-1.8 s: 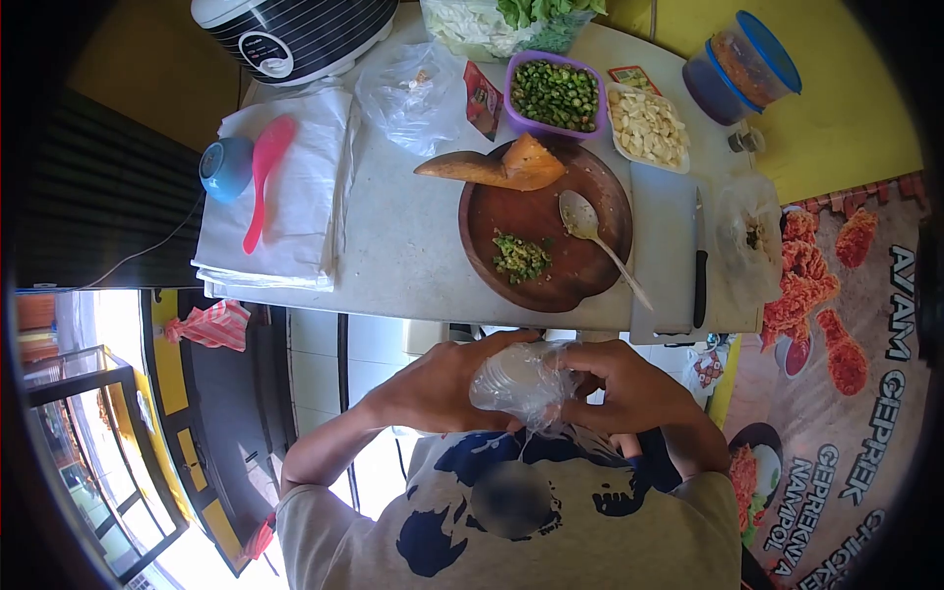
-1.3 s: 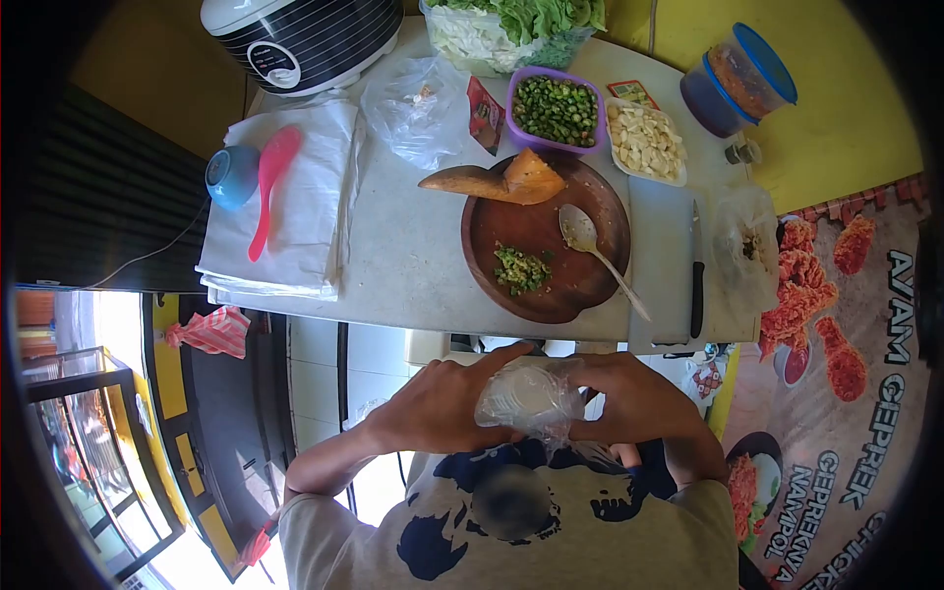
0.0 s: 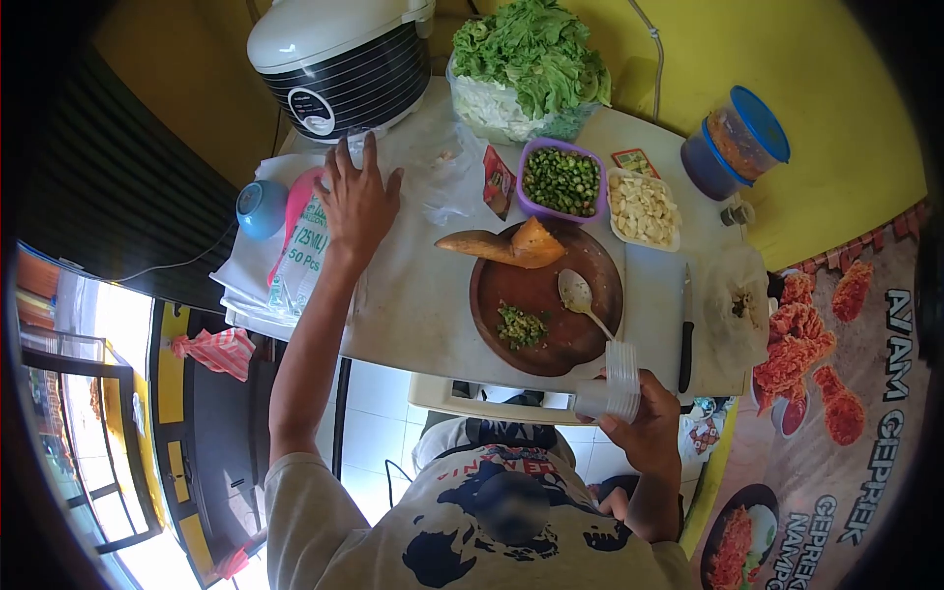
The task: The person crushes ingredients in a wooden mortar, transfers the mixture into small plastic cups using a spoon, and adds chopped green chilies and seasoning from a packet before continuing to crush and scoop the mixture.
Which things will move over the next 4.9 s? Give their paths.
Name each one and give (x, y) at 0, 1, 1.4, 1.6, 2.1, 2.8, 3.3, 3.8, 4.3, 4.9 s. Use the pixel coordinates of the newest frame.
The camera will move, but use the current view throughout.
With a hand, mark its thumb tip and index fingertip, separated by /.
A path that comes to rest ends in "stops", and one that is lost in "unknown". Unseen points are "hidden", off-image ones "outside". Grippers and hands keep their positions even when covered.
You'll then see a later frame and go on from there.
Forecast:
clear cup packaging bag with green print: (307, 248) (324, 231) stops
stack of small clear plastic cups: (609, 389) (621, 374) (597, 355) (537, 360) (403, 170) (432, 169) (430, 173) (433, 176) stops
small clear cup with hinged lid: hidden hidden hidden hidden hidden hidden hidden (413, 178) (501, 326) (549, 324)
crumpled thin plastic bag: (440, 170) (438, 116) (434, 125) stops
left hand: (386, 174)/(358, 136) (424, 125)/(426, 106) (567, 391)/(574, 319) (559, 396)/(555, 313) (419, 188)/(386, 183) (433, 197)/(407, 172) (429, 173)/(400, 161) (421, 187)/(401, 162) (499, 366)/(491, 317) (429, 177)/(401, 147)
right hand: (596, 421)/(613, 372) (607, 403)/(620, 365) (585, 383)/(603, 331) (535, 401)/(546, 337) (540, 393)/(553, 332) (584, 390)/(596, 344) (584, 386)/(593, 344) (595, 367)/(591, 357) (522, 351)/(513, 340) (569, 343)/(569, 342)

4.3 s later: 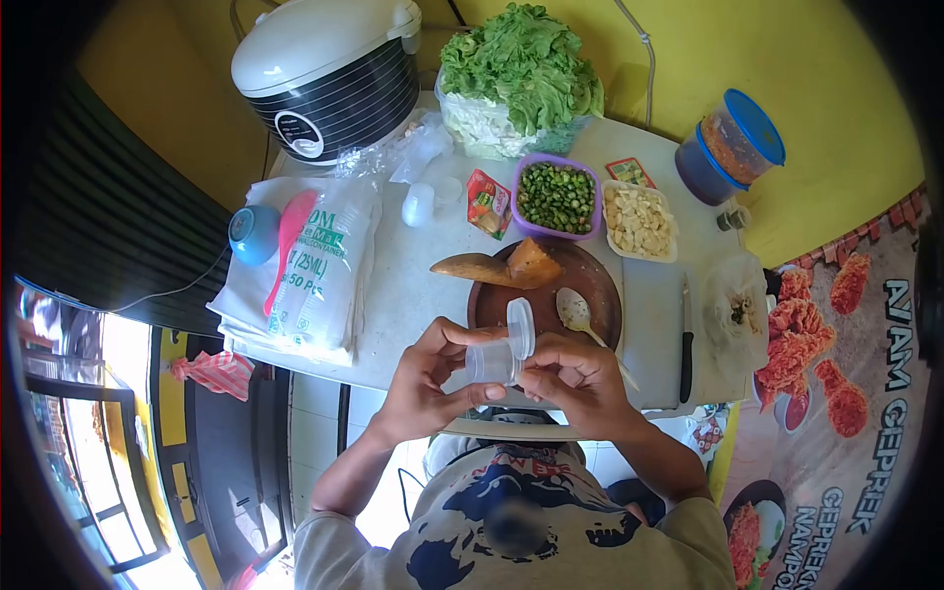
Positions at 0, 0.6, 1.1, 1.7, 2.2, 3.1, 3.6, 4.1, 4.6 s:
small clear cup with hinged lid: (500, 354) (549, 348) (590, 350) (595, 336) (523, 373) (428, 341) (433, 341) stops
metal spoon: (588, 329) (588, 329) (588, 329) (588, 329) (588, 329) (594, 331) (603, 346) (576, 376) (565, 375)
left hand: (500, 393)/(490, 345) (421, 203)/(392, 172) (424, 218)/(407, 195) (416, 250)/(389, 223) (538, 396)/(534, 349) (445, 346)/(422, 312) (452, 349)/(433, 314) stops
right hand: (523, 379)/(513, 368) (569, 366)/(569, 365) (608, 366)/(603, 349) (601, 371)/(606, 357) (547, 400)/(546, 385) (613, 375)/(617, 361) (625, 375)/(633, 358) (598, 403)/(602, 387) (585, 402)/(584, 386)

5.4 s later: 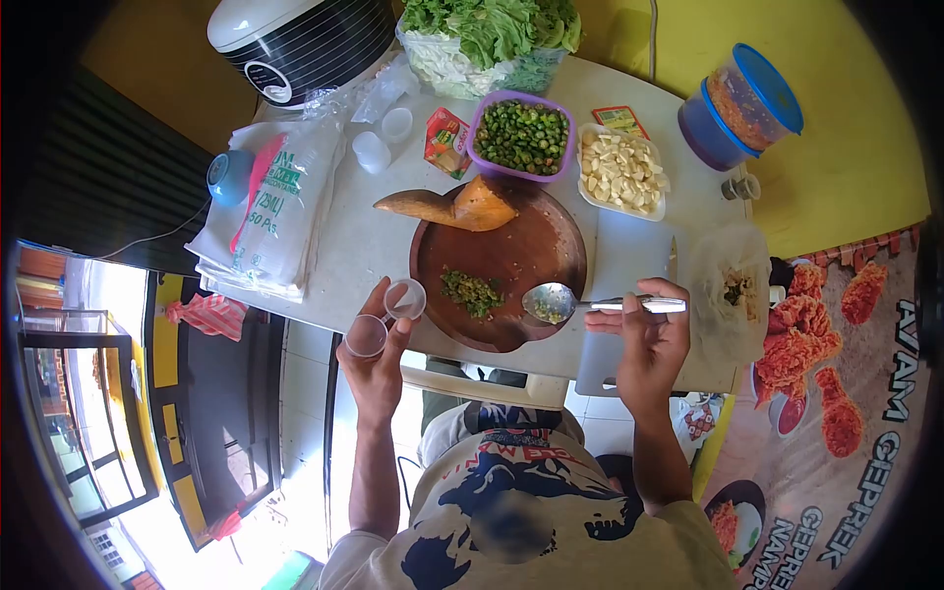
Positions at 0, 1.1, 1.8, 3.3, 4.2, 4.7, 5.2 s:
small clear cup with hinged lid: (389, 314) (415, 291) (413, 283) (425, 283) (375, 273) (386, 296) (400, 287)
metal spoon: (592, 305) (570, 284) (544, 282) (524, 294) (488, 305) (511, 293) (507, 284)
left hand: (410, 317)/(384, 282) (428, 310)/(427, 267) (427, 298)/(424, 257) (441, 298)/(438, 261) (389, 283)/(385, 252) (402, 308)/(391, 276) (414, 303)/(405, 267)
right hand: (629, 300)/(638, 283) (633, 278)/(635, 272) (603, 310)/(609, 298) (572, 324)/(588, 314) (521, 339)/(518, 325) (549, 290)/(551, 283) (549, 273)/(547, 272)

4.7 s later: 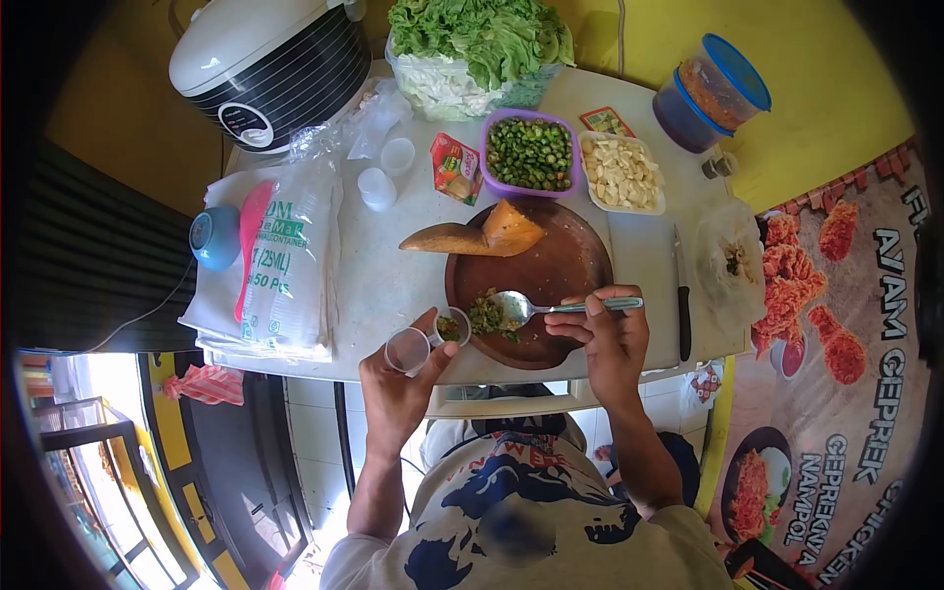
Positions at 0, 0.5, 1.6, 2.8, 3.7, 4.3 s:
small clear cup with hinged lid: (434, 338) (449, 327) (497, 312) (408, 303) stops
metal spoon: (555, 310) (546, 301) (599, 287) (603, 333) (523, 349) (531, 341)
left hand: (456, 348)/(431, 316) (469, 340)/(448, 305) (520, 326)/(504, 294) (432, 310)/(410, 279) stops
right hand: (597, 301)/(594, 293) (590, 285)/(584, 283) (629, 275)/(630, 256) (626, 354)/(621, 344) (558, 391)/(545, 384) (570, 366)/(560, 358)

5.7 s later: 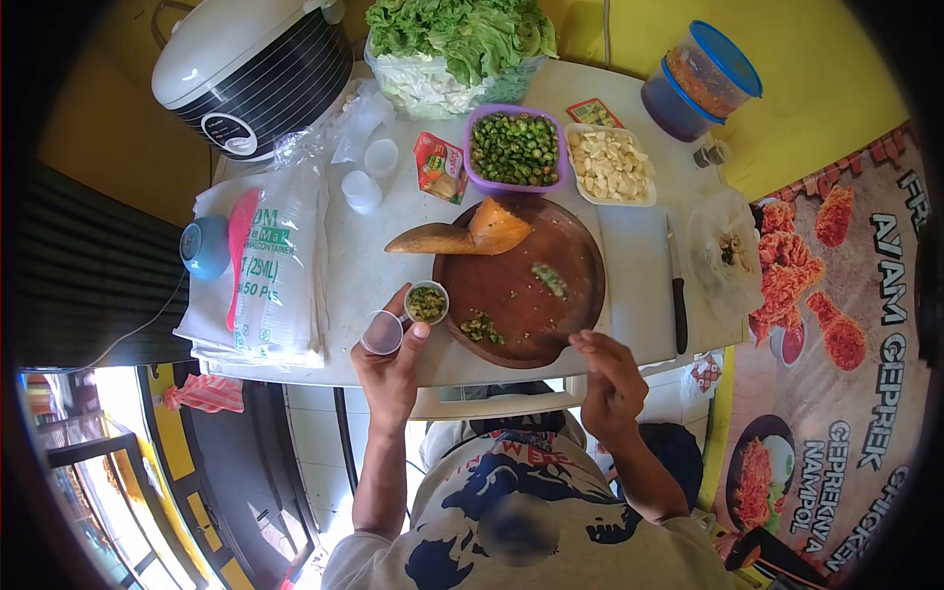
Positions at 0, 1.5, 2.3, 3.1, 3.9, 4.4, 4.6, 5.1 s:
small clear cup with hinged lid: hidden hidden (411, 314) (397, 340) (427, 333) (465, 318) (460, 318) (447, 322)
metal spoon: (565, 310) (534, 332) (543, 336) (558, 349) (548, 310) (534, 333) (528, 334) (540, 331)
right hand: (588, 361)/(581, 347) (572, 375)/(556, 362) (579, 380)/(567, 370) (584, 383)/(578, 370) (606, 325)/(594, 313) (583, 390)/(572, 383) (583, 388)/(567, 385) (586, 386)/(574, 379)

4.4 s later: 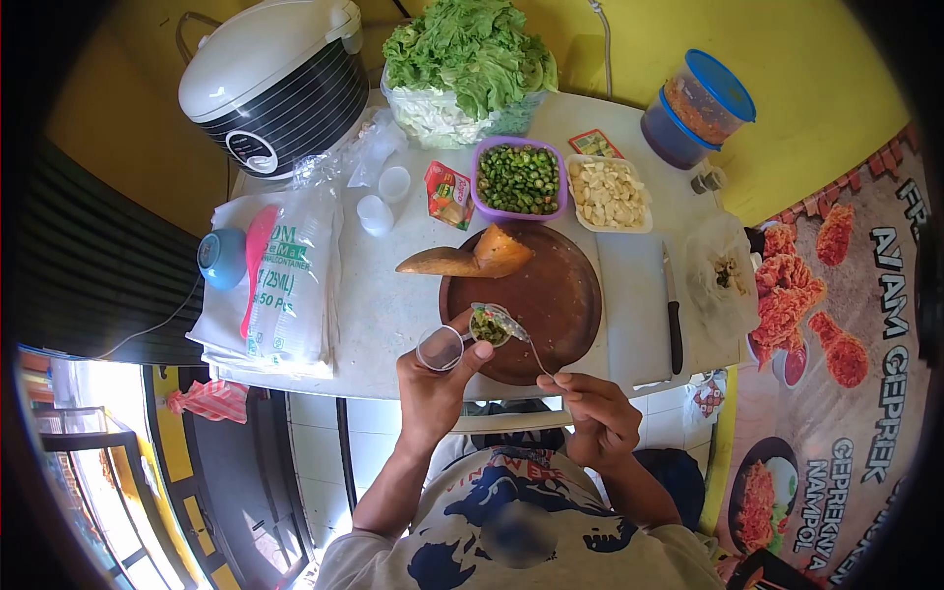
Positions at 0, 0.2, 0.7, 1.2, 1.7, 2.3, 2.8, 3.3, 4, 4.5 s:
small clear cup with hinged lid: (468, 335) (463, 334) (451, 338) (408, 356) (418, 362) (421, 352) (457, 330) (455, 324) (462, 327) (473, 333)
metal spoon: (531, 348) (526, 349) (536, 347) (556, 353) (508, 366) (530, 349) (522, 347) (521, 338) (556, 328) (553, 352)
left hand: (488, 347)/(474, 317) (482, 344)/(467, 315) (468, 348)/(454, 320) (427, 361)/(410, 338) (436, 369)/(418, 346) (438, 358)/(422, 333) (473, 339)/(458, 308) (473, 330)/(464, 304) (480, 335)/(470, 305) (493, 347)/(475, 312)
right hand: (576, 402)/(565, 395) (576, 400)/(561, 396) (579, 399)/(567, 390) (580, 383)/(571, 365) (535, 394)/(526, 383) (582, 374)/(574, 361) (572, 400)/(557, 395) (567, 392)/(561, 380) (596, 384)/(593, 373) (593, 390)/(585, 374)

